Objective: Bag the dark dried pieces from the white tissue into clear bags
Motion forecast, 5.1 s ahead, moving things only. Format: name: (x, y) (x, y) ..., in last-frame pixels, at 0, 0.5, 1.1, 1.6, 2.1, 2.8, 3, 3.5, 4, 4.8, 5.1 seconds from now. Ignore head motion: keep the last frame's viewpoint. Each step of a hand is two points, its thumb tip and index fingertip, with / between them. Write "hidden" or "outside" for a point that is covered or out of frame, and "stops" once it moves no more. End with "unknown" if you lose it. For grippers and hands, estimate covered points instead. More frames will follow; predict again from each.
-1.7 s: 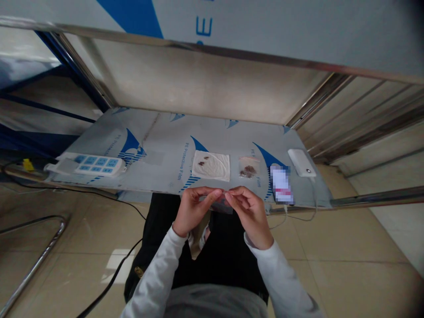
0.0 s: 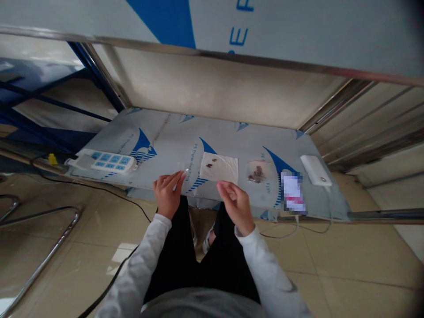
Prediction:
small clear zip bag: (185, 174) (209, 197) (210, 199) (208, 199) (203, 206) (205, 204) (209, 212) (191, 211) (189, 210) (195, 189) (203, 187)
dark dried piece: (214, 161) (214, 161) (214, 161) (214, 161) (214, 161) (214, 161) (214, 161) (214, 161) (212, 161) (209, 163) (204, 179)
left hand: (183, 179)/(183, 173) (198, 195)/(201, 190) (201, 198)/(205, 194) (200, 198)/(200, 197) (199, 206)/(194, 203) (206, 221)/(208, 204) (206, 218)/(212, 196) (205, 214)/(199, 209) (202, 214)/(198, 209) (208, 189)/(202, 182) (216, 189)/(213, 181)
right hand: (218, 187)/(216, 183) (217, 191)/(213, 189) (215, 193)/(210, 190) (211, 195)/(212, 184) (210, 203)/(204, 202) (210, 211)/(203, 198) (203, 217)/(201, 212) (216, 161)/(213, 160) (213, 162)/(215, 161) (208, 165)/(210, 167) (207, 182)/(207, 183)

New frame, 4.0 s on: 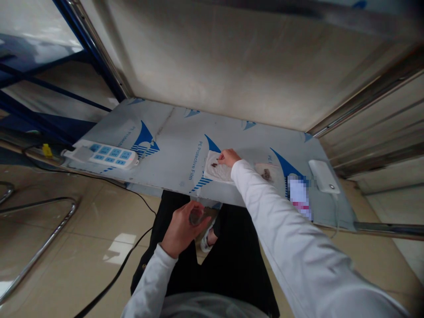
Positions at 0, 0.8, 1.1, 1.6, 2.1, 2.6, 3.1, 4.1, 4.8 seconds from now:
small clear zip bag: (196, 216) (205, 192) (215, 191) (212, 197) (197, 197) (202, 194) (218, 209) (239, 245) (229, 241)
dark dried piece: (218, 161) (218, 166) (216, 187) hidden hidden hidden hidden hidden hidden
dark dried piece: (214, 165) (214, 165) (214, 165) (214, 165) (214, 165) (216, 179) (219, 205) hidden hidden
left hand: (208, 218)/(203, 212) (216, 192)/(210, 184) (225, 193)/(223, 184) (216, 200)/(219, 190) (209, 195)/(203, 188) (213, 196)/(207, 190) (224, 209)/(226, 202) (235, 242)/(230, 239) (228, 237)/(225, 237)
right hand: (218, 162)/(220, 160) (217, 167)/(218, 168) (218, 187)/(218, 187) (213, 197)/(212, 200) (214, 165)/(213, 164) (216, 163)/(214, 164) (220, 212)/(219, 206) (242, 241)/(238, 241) (237, 242)/(233, 243)

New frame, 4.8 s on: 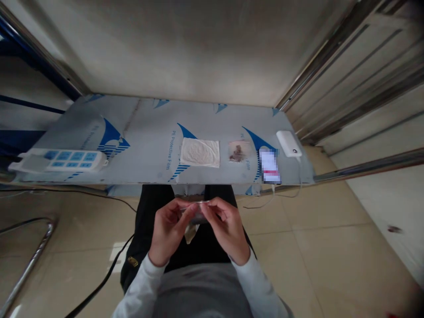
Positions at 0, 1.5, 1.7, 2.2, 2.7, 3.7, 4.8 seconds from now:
small clear zip bag: (199, 211) (240, 150) hidden hidden hidden hidden hidden
bunch of clear bags with dark pieces: (237, 154) (237, 154) (238, 154) (240, 149) (253, 136) (149, 145) (137, 150)
left hand: (198, 208)/(197, 209) (194, 172)/(199, 175) (195, 171)/(199, 174) (195, 172)/(199, 176) (198, 173)/(203, 177) (136, 182)/(147, 184) (142, 151)/(143, 151)
right hand: (204, 209)/(202, 212) (239, 142)/(242, 136) (235, 144)/(236, 142) (239, 145)/(240, 140) (255, 129)/(256, 128) (163, 136)/(168, 128) (181, 186)/(181, 181)

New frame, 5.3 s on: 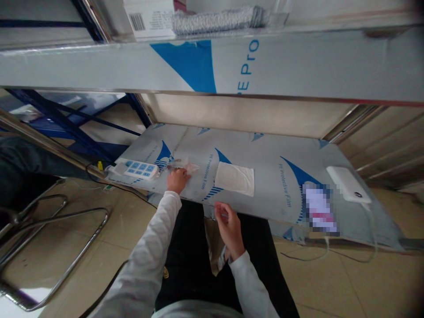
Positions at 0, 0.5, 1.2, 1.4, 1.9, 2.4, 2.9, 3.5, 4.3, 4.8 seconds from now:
small clear zip bag: hidden (176, 173) (221, 179) (229, 192) (230, 213) (239, 224) (235, 225) (241, 228) (237, 178) (229, 174)
left hand: (189, 177)/(187, 174) (178, 169)/(181, 168) (216, 176)/(213, 175) (225, 183)/(225, 187) (225, 200)/(226, 200) (234, 209)/(231, 209) (227, 209)/(226, 213) (230, 207)/(231, 217) (203, 192)/(200, 199) (190, 191)/(188, 197)
right hand: (217, 208)/(215, 206) (216, 209)/(214, 207) (230, 181)/(227, 180) (233, 192)/(225, 186) (227, 212)/(226, 198) (234, 212)/(229, 207) (234, 207)/(231, 208) (228, 236)/(230, 199) (243, 181)/(239, 174) (234, 172)/(232, 174)

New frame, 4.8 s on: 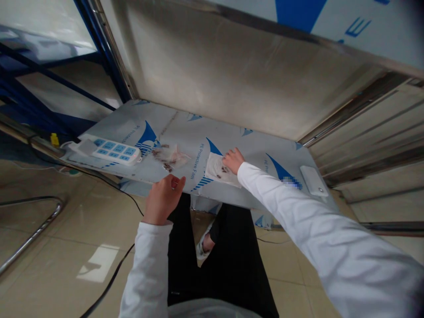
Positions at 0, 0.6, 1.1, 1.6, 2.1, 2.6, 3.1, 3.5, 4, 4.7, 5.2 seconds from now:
small clear zip bag: hidden hidden hidden hidden (223, 168) (228, 181) (227, 187) (225, 192) (225, 189) (227, 189) (229, 190)
small clear zip bag: (226, 164) (262, 170) (274, 175) stops
left hand: (184, 179)/(180, 186) (177, 161)/(174, 156) (177, 153)/(171, 151) (176, 145)/(172, 147) (224, 173)/(223, 172) (229, 179)/(227, 179) (231, 184)/(229, 186) (228, 188)/(225, 193) (231, 186)/(225, 186) (223, 187)/(222, 188) (223, 187)/(222, 187)
right hand: (227, 163)/(224, 165) (252, 171)/(265, 164) (245, 202)/(249, 194) (235, 210)/(236, 204) (230, 172)/(227, 165) (234, 181)/(229, 175) (231, 187)/(221, 185) (229, 188)/(225, 189) (229, 184)/(223, 183) (230, 193)/(230, 173) (223, 197)/(230, 183)

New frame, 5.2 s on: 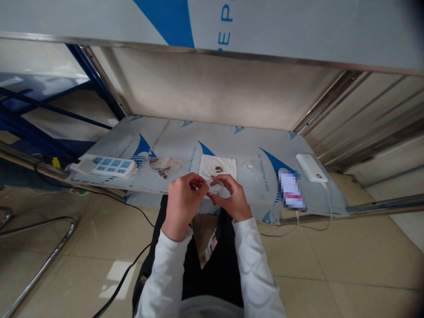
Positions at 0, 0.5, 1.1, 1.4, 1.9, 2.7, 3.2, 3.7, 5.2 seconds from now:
small clear zip bag: (215, 187) (224, 165) (218, 164) (223, 162) (244, 168) stops
small clear zip bag: hidden hidden hidden hidden hidden (155, 160) (159, 158) (184, 172) (212, 198)
left hand: (206, 185)/(206, 185) (185, 171)/(184, 176) (171, 179)/(172, 182) (167, 168)/(167, 167) (169, 163)/(164, 164) (157, 154)/(155, 156) (161, 153)/(159, 155) (186, 171)/(186, 171) (208, 204)/(206, 210)
right hand: (207, 194)/(214, 181) (223, 171)/(223, 162) (219, 165)/(215, 163) (224, 165)/(223, 156) (235, 163)/(250, 151) (219, 178)/(224, 170) (204, 167)/(202, 163) (184, 176)/(181, 176) (221, 201)/(220, 205)

